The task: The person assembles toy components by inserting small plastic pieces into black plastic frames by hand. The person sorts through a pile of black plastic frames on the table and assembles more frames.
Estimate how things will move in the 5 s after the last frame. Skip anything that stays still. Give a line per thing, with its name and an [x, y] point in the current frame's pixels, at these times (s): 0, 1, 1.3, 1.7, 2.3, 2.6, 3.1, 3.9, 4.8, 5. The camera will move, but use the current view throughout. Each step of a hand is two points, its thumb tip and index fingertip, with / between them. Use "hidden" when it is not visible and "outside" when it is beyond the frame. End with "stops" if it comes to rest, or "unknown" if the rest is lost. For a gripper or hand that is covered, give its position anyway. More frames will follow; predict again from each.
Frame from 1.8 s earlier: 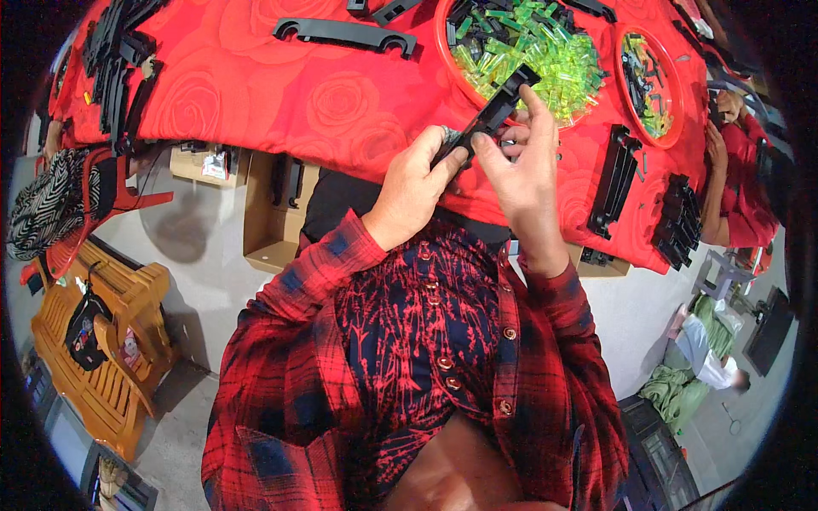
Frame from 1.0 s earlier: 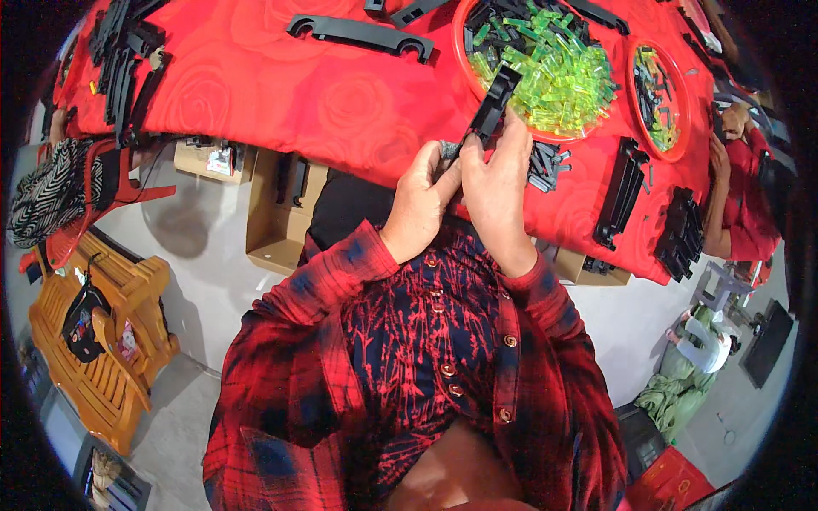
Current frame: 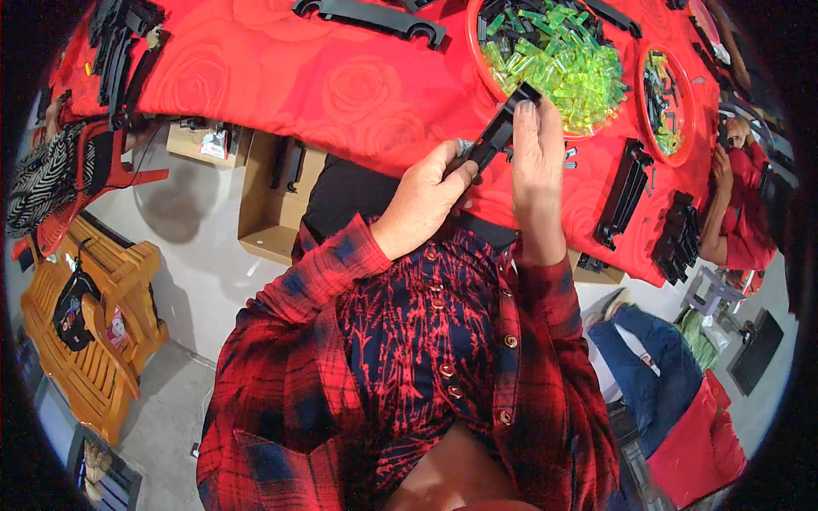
black plastic toy car frame: [481, 149] [469, 153] [468, 154] [463, 148] [449, 140] [443, 139] [446, 148] [436, 158] stops
left hand: [474, 168]/[476, 163] [475, 161]/[472, 166] [473, 163]/[474, 170] [463, 157]/[447, 156] [455, 146]/[438, 145] [450, 145]/[430, 144] [433, 168]/[445, 149] [421, 174]/[448, 142] [421, 174]/[443, 164] [421, 173]/[445, 163]
right hand: [521, 106]/[525, 95] [500, 108]/[512, 93] [498, 109]/[513, 94] [496, 138]/[500, 127] [467, 138]/[471, 139] [461, 140]/[461, 139] [464, 137]/[470, 135] [456, 135]/[463, 136] [452, 139]/[459, 142] [454, 140]/[462, 143]

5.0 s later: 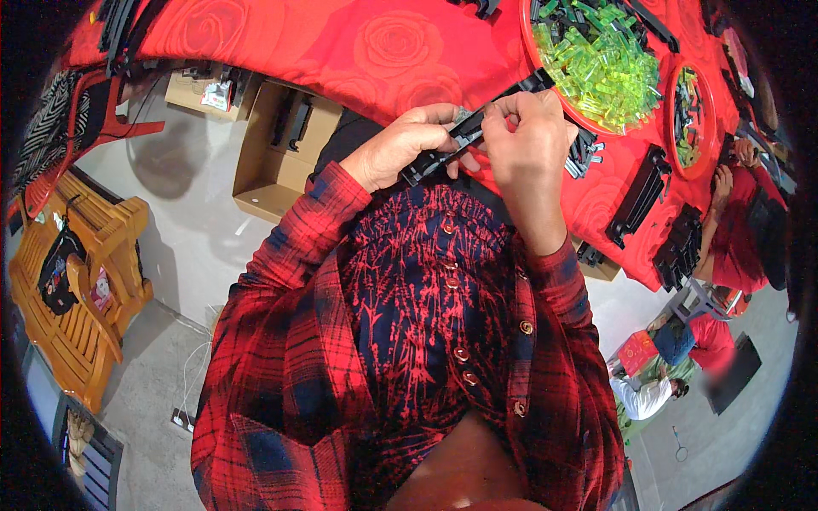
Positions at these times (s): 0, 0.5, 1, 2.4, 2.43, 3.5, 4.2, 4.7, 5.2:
black plastic toy car frame: [469, 129] [472, 128] [479, 130] [476, 125] [474, 124] [476, 141] [488, 121] [488, 123] [486, 130]
left hand: [453, 142]/[477, 135] [465, 136]/[474, 143] [476, 135]/[469, 145] [483, 129]/[482, 138] [482, 129]/[481, 138] [486, 133]/[509, 143] [484, 129]/[480, 142] [486, 133]/[489, 141] [481, 136]/[463, 142]
right hand: [492, 113]/[500, 117] [496, 110]/[501, 112] [499, 115]/[503, 122] [503, 121]/[554, 82] [501, 123]/[554, 83] [488, 136]/[554, 97] [515, 118]/[561, 86] [512, 119]/[561, 88] [516, 118]/[553, 92]

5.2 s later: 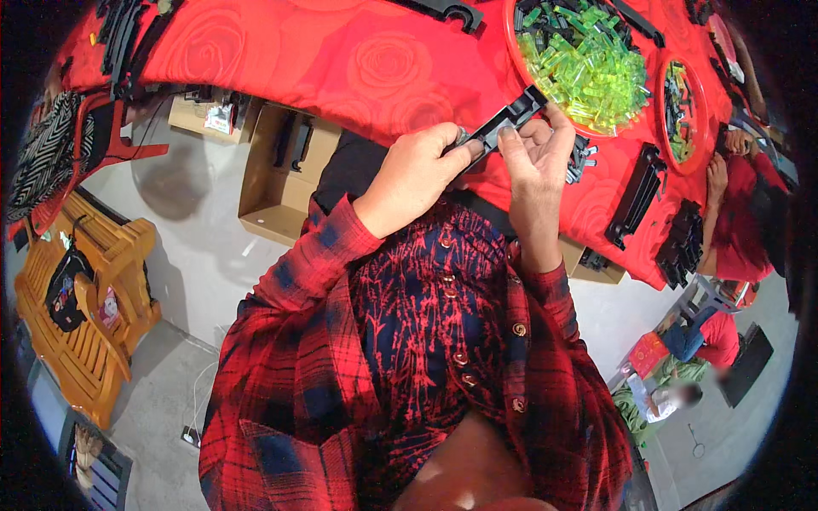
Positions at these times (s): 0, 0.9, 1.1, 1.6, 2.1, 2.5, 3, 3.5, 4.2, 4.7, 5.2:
black plastic toy car frame: [478, 143] [475, 153] [478, 159] [482, 153] [476, 165] [474, 165] [492, 128] [427, 89] [474, 124] [478, 130] [484, 143]
left hand: [474, 149]/[457, 157] [477, 152]/[470, 163] [479, 162]/[473, 173] [487, 157]/[480, 168] [465, 126]/[496, 158] [448, 116]/[492, 156] [411, 102]/[447, 94] [440, 91]/[449, 69] [473, 131]/[469, 103] [481, 136]/[459, 117] [480, 145]/[461, 136]
right hand: [505, 129]/[541, 100] [481, 158]/[543, 113] [479, 173]/[548, 125] [500, 157]/[554, 106] [515, 139]/[540, 104] [510, 137]/[545, 106] [540, 136]/[570, 121] [482, 150]/[505, 135] [551, 59]/[513, 40] [529, 82]/[513, 72] [536, 100]/[522, 91]

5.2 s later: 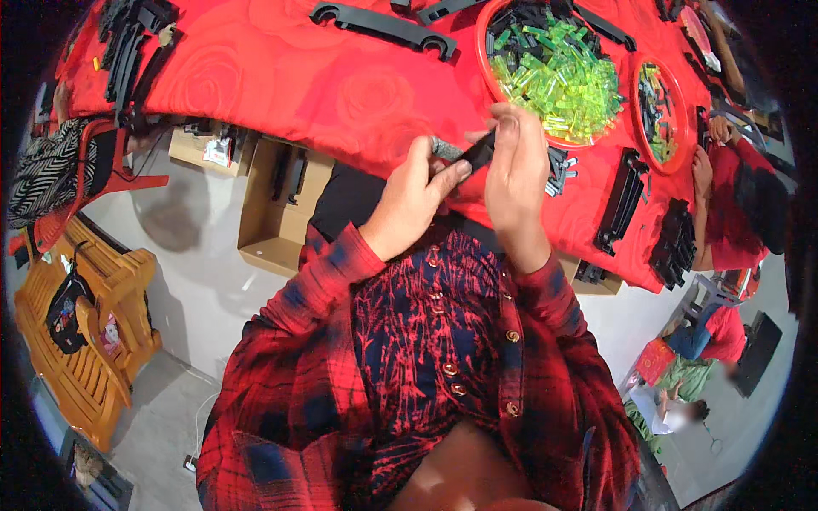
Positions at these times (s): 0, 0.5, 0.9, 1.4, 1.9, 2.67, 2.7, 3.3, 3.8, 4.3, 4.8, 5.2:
black plastic toy car frame: [465, 164] [448, 175] [442, 178] [407, 164] [415, 133] [425, 136] stops
small translucent green plastic piece: hidden hidden hidden hidden hidden [462, 120] [458, 122] [450, 129] [445, 130] [445, 130] [443, 129] [506, 123]
left hand: [462, 166]/[445, 159] [416, 133]/[458, 156] [410, 133]/[455, 151] [401, 171]/[402, 161] [413, 135]/[406, 117] [422, 135]/[417, 112] [423, 135]/[416, 112] [426, 134]/[416, 114] [427, 133]/[416, 115] [424, 131]/[416, 114] [424, 130]/[412, 114] [417, 131]/[448, 112]
right hand: [509, 118]/[497, 111] [506, 99]/[491, 103] [506, 98]/[479, 95] [472, 115]/[469, 102] [503, 74]/[519, 74] [476, 119]/[475, 109] [470, 122]/[467, 112] [454, 134]/[450, 122] [454, 128]/[451, 118] [457, 131]/[449, 121] [458, 129]/[448, 117] [515, 127]/[513, 116]

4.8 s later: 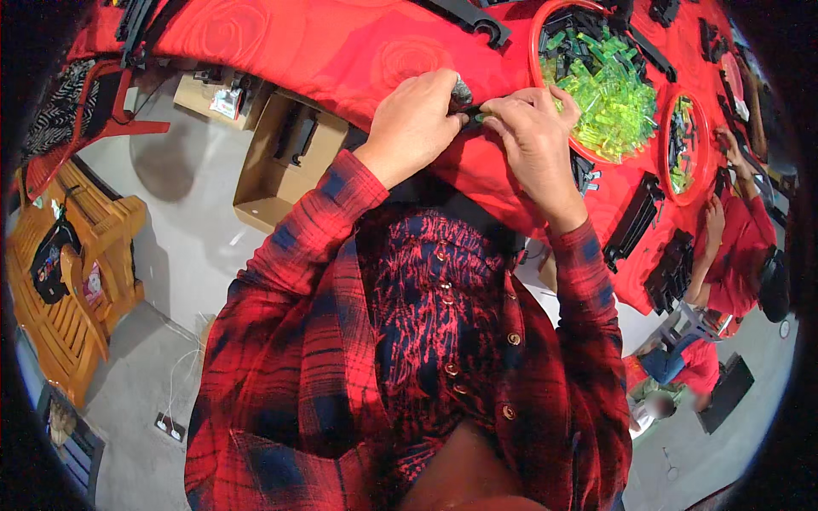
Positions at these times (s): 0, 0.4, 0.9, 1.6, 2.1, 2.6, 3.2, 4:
black plastic toy car frame: [463, 119] [463, 117] [454, 138] [459, 118] [447, 114] [447, 116] [453, 115] [485, 146]
small translucent green plastic piece: [482, 118] [547, 125] [572, 155] [505, 119] [485, 116] [484, 113] [503, 115] hidden
left hand: [460, 114]/[450, 95] [456, 115]/[492, 102] [447, 151]/[468, 150] [455, 127]/[458, 92] [447, 133]/[436, 102] [449, 133]/[441, 103] [446, 129]/[441, 102] [474, 175]/[476, 130]
right hand: [496, 121]/[489, 107] [555, 132]/[555, 121] [584, 163]/[579, 150] [513, 124]/[518, 116] [492, 118]/[497, 112] [490, 115]/[495, 108] [512, 123]/[517, 112] [586, 115]/[583, 107]

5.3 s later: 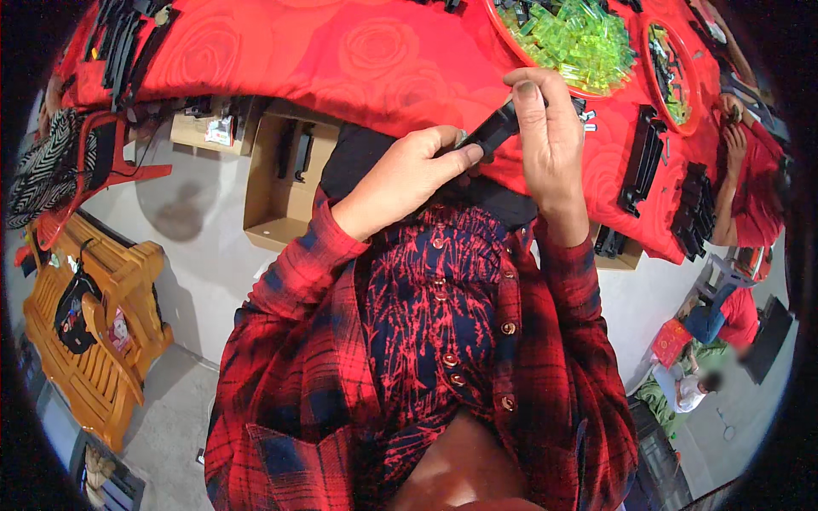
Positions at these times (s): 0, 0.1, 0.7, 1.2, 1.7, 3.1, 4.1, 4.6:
black plastic toy car frame: [470, 148] [470, 148] [474, 150] [470, 154] [453, 134] [451, 130] [454, 130] [455, 122]
left hand: [473, 155]/[471, 159] [476, 156]/[474, 162] [475, 150]/[482, 158] [458, 123]/[491, 147] [443, 115]/[469, 115] [447, 119]/[457, 120] stops
right hand: [521, 83]/[514, 83] [518, 84]/[511, 83] [514, 89]/[510, 86] [541, 72]/[527, 69] [466, 153]/[475, 113] unknown

